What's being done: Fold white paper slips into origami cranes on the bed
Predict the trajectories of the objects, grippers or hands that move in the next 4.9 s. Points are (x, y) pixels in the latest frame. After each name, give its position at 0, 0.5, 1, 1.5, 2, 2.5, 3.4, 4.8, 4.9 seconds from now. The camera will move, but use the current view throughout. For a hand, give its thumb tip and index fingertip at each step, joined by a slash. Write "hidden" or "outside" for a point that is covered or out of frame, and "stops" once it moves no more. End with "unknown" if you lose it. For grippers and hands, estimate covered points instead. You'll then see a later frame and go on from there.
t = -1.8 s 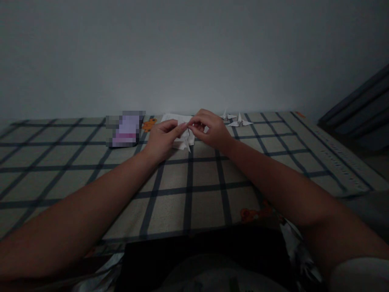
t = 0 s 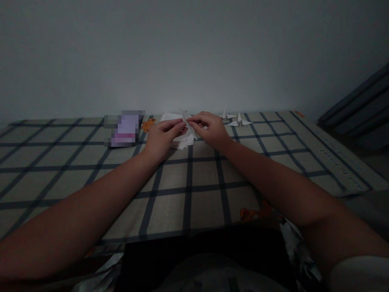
left hand: (186, 123)/(185, 122) (187, 124)/(185, 123) (185, 126)/(182, 122) (181, 124)/(181, 121) (186, 125)/(184, 122) (186, 127)/(184, 127) (185, 129)/(175, 120) (186, 128)/(175, 120) (186, 126)/(173, 116)

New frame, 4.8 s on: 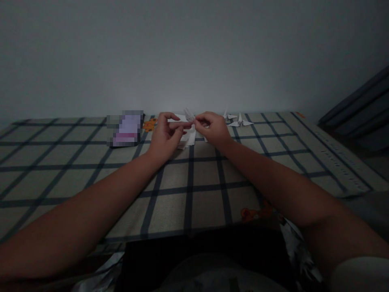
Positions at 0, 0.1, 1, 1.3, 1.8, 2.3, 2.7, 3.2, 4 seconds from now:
white origami crane: (190, 120) (188, 120) (189, 129) (189, 130) (187, 130) stops
left hand: (187, 128)/(177, 121) (187, 126)/(174, 116) (192, 129)/(189, 131) (190, 130)/(190, 131) (189, 128)/(186, 132) (186, 128)/(188, 129) (187, 131)/(184, 130) stops

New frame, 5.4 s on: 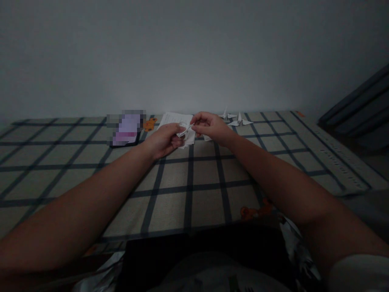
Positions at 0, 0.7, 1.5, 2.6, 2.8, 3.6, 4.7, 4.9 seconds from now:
white origami crane: (185, 131) (185, 132) (185, 131) (186, 129) (186, 129) (187, 130) (188, 122) (188, 121)
left hand: (185, 132)/(183, 131) (186, 133)/(183, 130) (185, 132)/(183, 131) (186, 129)/(179, 132) (188, 129)/(182, 133) (187, 130)/(180, 133) (186, 123)/(187, 119) unknown
right hand: (190, 129)/(192, 124) (190, 128)/(192, 125) (192, 129)/(191, 127) (190, 123)/(194, 127) (187, 126)/(193, 129) (190, 121)/(195, 128) (192, 115)/(192, 123) (191, 113)/(193, 125)

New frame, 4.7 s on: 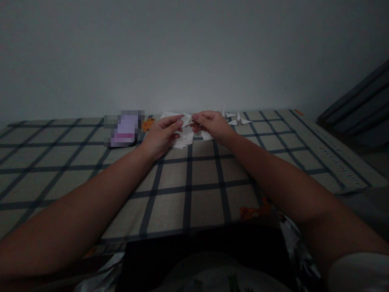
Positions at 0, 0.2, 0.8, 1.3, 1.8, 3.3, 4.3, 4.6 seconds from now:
right hand: (190, 115)/(191, 123) (189, 113)/(191, 125) (188, 119)/(189, 128) (190, 112)/(192, 120) (197, 105)/(199, 115) (194, 116)/(194, 109) (190, 120)/(183, 112) (190, 120)/(191, 118)

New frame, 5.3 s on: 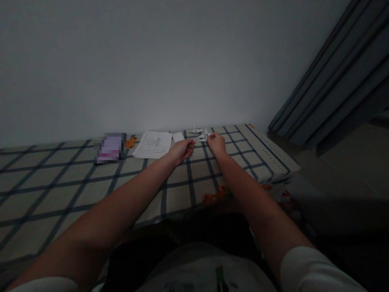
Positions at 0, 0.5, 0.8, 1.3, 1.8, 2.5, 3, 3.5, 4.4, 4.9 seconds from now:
white printed paper slip: (154, 144) (154, 144) (154, 144) (154, 144) (153, 144) (151, 144) (150, 142) (152, 131) (143, 135) (149, 134)
left hand: (192, 140)/(194, 143) (194, 141)/(194, 145) (183, 139)/(185, 143) (144, 124)/(148, 129) (152, 134)/(155, 139) (147, 133)/(151, 138) (146, 133)/(150, 137) (140, 128)/(147, 137) (145, 131)/(152, 129) (143, 129)/(152, 129)
right hand: (209, 139)/(208, 138) (207, 140)/(210, 135) (200, 134)/(199, 132) (152, 149)/(152, 144) unknown

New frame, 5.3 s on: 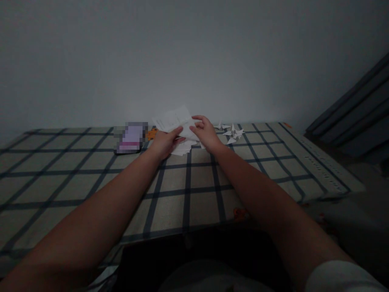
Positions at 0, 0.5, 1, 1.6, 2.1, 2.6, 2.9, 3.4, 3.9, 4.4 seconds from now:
white printed paper slip: (178, 122) (178, 122) (178, 121) (177, 123) (171, 119) (171, 119) (180, 119) (187, 137) stops
left hand: (183, 129)/(180, 122) (182, 127)/(177, 117) (183, 126)/(177, 117) (185, 131)/(180, 119) (181, 126)/(177, 120) (178, 120)/(179, 122) (147, 109)/(171, 114) (188, 130)/(186, 127) (186, 129)/(184, 129) (185, 128)/(183, 130)
right hand: (190, 126)/(191, 119) (191, 124)/(190, 129) (192, 123)/(191, 127) (190, 123)/(189, 128) (187, 122)/(189, 130) (190, 122)/(193, 124) (200, 119)/(204, 118) (198, 120)/(201, 121) (195, 117)/(197, 121) (198, 115)/(198, 118)

